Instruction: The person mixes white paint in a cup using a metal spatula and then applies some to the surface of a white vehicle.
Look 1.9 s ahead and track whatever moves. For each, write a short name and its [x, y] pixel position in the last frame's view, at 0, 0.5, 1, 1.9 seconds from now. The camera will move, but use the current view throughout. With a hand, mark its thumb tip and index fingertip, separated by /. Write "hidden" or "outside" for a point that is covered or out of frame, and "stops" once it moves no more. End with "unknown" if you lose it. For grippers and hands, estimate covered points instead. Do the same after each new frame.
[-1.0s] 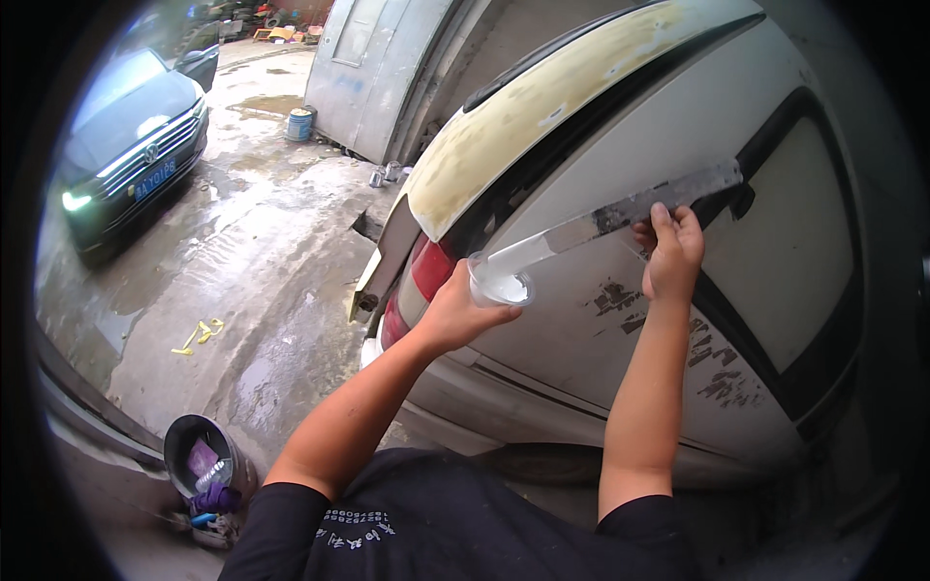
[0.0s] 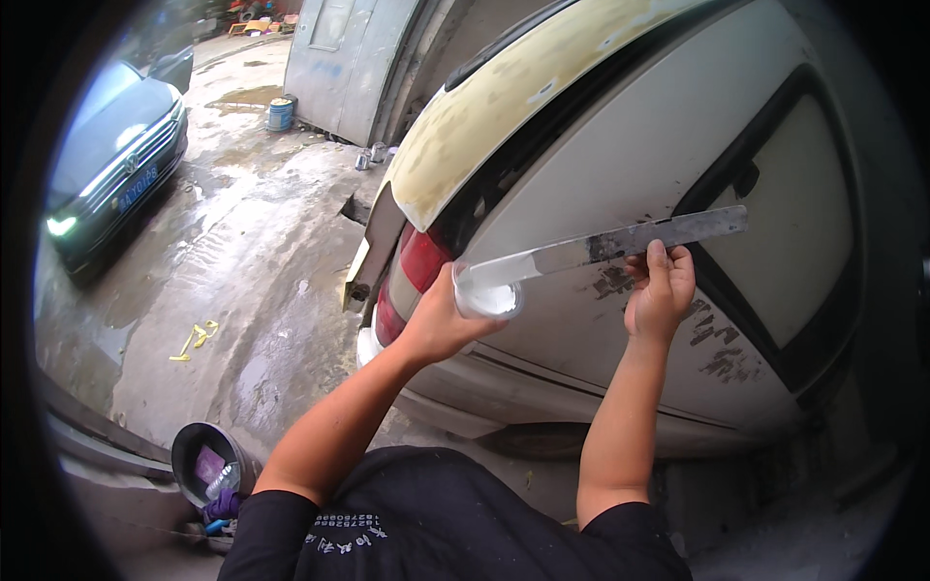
clear plastic cup of white paint: [487, 293] [431, 369] [371, 379] [366, 400]
long metal spatula: [604, 247] [523, 308] [472, 305] [464, 347]
left hand: [501, 320]/[471, 268] [438, 401]/[425, 341] [370, 406]/[376, 351] [356, 429]/[377, 377]
right hand: [658, 242]/[659, 244] [493, 334]/[513, 334] [456, 320]/[466, 330] [436, 358]/[446, 374]

